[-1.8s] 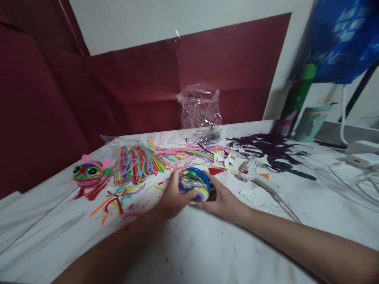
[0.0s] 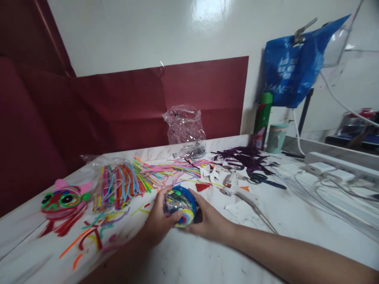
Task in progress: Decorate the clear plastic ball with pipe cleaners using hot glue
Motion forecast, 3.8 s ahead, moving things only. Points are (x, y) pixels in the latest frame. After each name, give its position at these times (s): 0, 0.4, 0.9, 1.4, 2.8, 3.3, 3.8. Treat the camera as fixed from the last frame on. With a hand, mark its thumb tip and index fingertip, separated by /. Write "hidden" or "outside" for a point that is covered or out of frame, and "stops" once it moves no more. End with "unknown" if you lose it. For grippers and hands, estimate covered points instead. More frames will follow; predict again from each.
left hand: (181, 210)/(172, 190) (181, 212)/(172, 190) (183, 217)/(173, 190) (183, 217)/(173, 191) (181, 219)/(171, 193) stops

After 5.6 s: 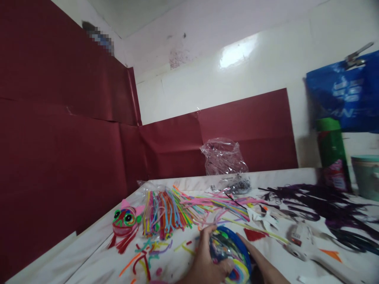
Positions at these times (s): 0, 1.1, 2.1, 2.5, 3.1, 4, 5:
clear plastic ball with blue pipe cleaner trim: (230, 253) (231, 251) (231, 245) (229, 244) (230, 246) (239, 249) (225, 238)
left hand: (234, 268)/(218, 230) (235, 260)/(219, 228) (235, 263)/(217, 224) (230, 256)/(218, 224) (238, 263)/(215, 224) (222, 243)/(216, 224) (219, 242)/(214, 218)
right hand: (239, 283)/(232, 236) (243, 283)/(237, 234) (242, 263)/(238, 230) (244, 246)/(238, 232) (241, 267)/(240, 228) (243, 265)/(240, 223) (263, 215)/(272, 236)

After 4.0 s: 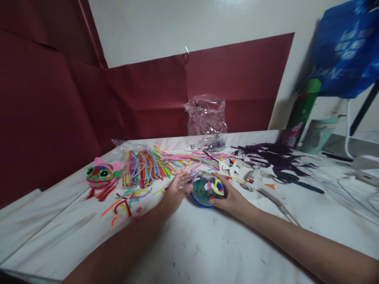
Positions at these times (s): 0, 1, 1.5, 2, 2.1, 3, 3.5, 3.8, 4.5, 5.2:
clear plastic ball with blue pipe cleaner trim: (206, 190) (196, 184) (182, 169) (187, 176) (187, 176) (195, 184) (201, 186) (203, 186) (199, 183) (199, 184)
yellow, white and blue pipe cleaner eye: hidden (218, 190) (218, 190) (205, 188) (205, 190) (223, 180) (210, 195) (211, 193) (205, 191) (208, 192)
left hand: (193, 187)/(190, 174) (191, 187)/(188, 170) (177, 171)/(174, 160) (184, 177)/(177, 165) (184, 178)/(177, 166) (200, 194)/(187, 172) (203, 198)/(192, 172) (203, 199)/(194, 173) (198, 189)/(190, 170) (198, 188)/(190, 170)
right hand: (208, 200)/(210, 172) (233, 164)/(235, 179) (235, 164)/(236, 171) (202, 186)/(202, 182) (202, 185)/(202, 180) (213, 182)/(215, 183) (204, 196)/(212, 204) (204, 197)/(213, 206) (219, 184)/(216, 181) (213, 195)/(208, 185)

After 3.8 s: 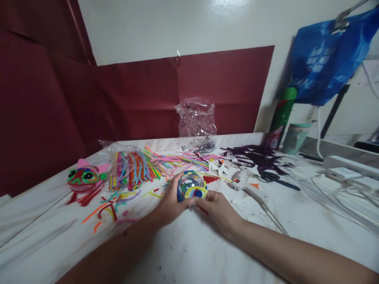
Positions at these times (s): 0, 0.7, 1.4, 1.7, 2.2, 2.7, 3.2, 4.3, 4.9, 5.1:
left hand: (192, 200)/(183, 174) (186, 190)/(179, 171) (186, 189)/(180, 171) (188, 190)/(181, 171) (195, 201)/(183, 172) (194, 199)/(184, 175) (190, 191)/(181, 175) (191, 196)/(184, 176) (190, 192)/(185, 177) (190, 192)/(186, 177)
right hand: (192, 198)/(200, 206) (207, 184)/(205, 181) (200, 195)/(195, 186) (198, 194)/(194, 184) (197, 194)/(194, 182) (198, 194)/(194, 180) (205, 187)/(200, 174) (200, 196)/(195, 186) (197, 196)/(195, 187) (196, 196)/(194, 187)

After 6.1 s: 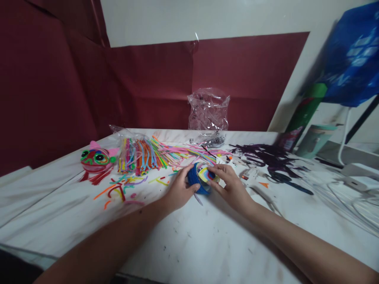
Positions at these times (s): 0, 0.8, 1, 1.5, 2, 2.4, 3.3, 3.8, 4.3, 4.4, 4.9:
clear plastic ball with blue pipe cleaner trim: (201, 178) (201, 177) (200, 177) (200, 176) (202, 177) (203, 178) (200, 178) (200, 178) (199, 177) (199, 176) (195, 174)
yellow, white and blue pipe cleaner eye: (208, 174) (205, 176) (204, 175) (195, 175) (195, 180) (197, 182) (199, 184) (200, 184) (199, 179) (199, 178) (187, 169)
left hand: (198, 185)/(194, 166) (205, 177)/(196, 164) (204, 176)/(196, 163) (195, 177)/(192, 161) (199, 181)/(194, 159) (199, 183)/(195, 162) (199, 187)/(196, 164) (200, 186)/(195, 164) (199, 180)/(194, 161) (199, 180)/(194, 161) (188, 171)/(191, 157)
right hand: (210, 179)/(205, 170) (207, 181)/(201, 172) (207, 181)/(203, 170) (217, 166)/(213, 173) (206, 179)/(207, 169) (207, 181)/(209, 169) (207, 183)/(208, 172) (215, 169)/(209, 172) (214, 181)/(208, 173) (213, 183)/(206, 174) (217, 180)/(211, 169)

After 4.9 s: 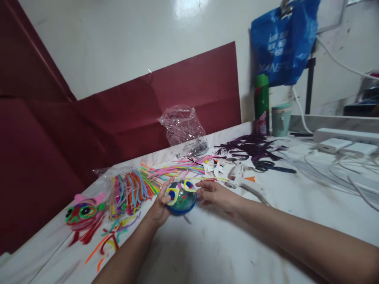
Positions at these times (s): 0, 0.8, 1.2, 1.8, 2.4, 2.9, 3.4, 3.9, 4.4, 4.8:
clear plastic ball with blue pipe cleaner trim: (181, 197) (176, 201) (183, 199) (184, 199) (180, 197) (179, 200) (182, 198) (186, 201) (190, 201) (183, 197)
yellow, white and blue pipe cleaner eye: (172, 195) (160, 199) (176, 197) (180, 198) (169, 194) (166, 196) (175, 194) (191, 204) (195, 211) (187, 202)
left hand: (171, 198)/(175, 179) (159, 201)/(173, 188) (176, 200)/(173, 181) (178, 200)/(176, 183) (168, 197)/(173, 181) (165, 199)/(174, 187) (173, 197)/(175, 184) (191, 206)/(179, 185) (196, 215)/(183, 186) (187, 204)/(175, 183)
right hand: (200, 197)/(194, 186) (224, 183)/(218, 180) (224, 196)/(218, 193) (201, 200)/(193, 192) (194, 195)/(190, 182) (192, 207)/(185, 194) (199, 199)/(193, 190) (196, 206)/(186, 192) (200, 193)/(193, 185) (202, 177)/(198, 171)

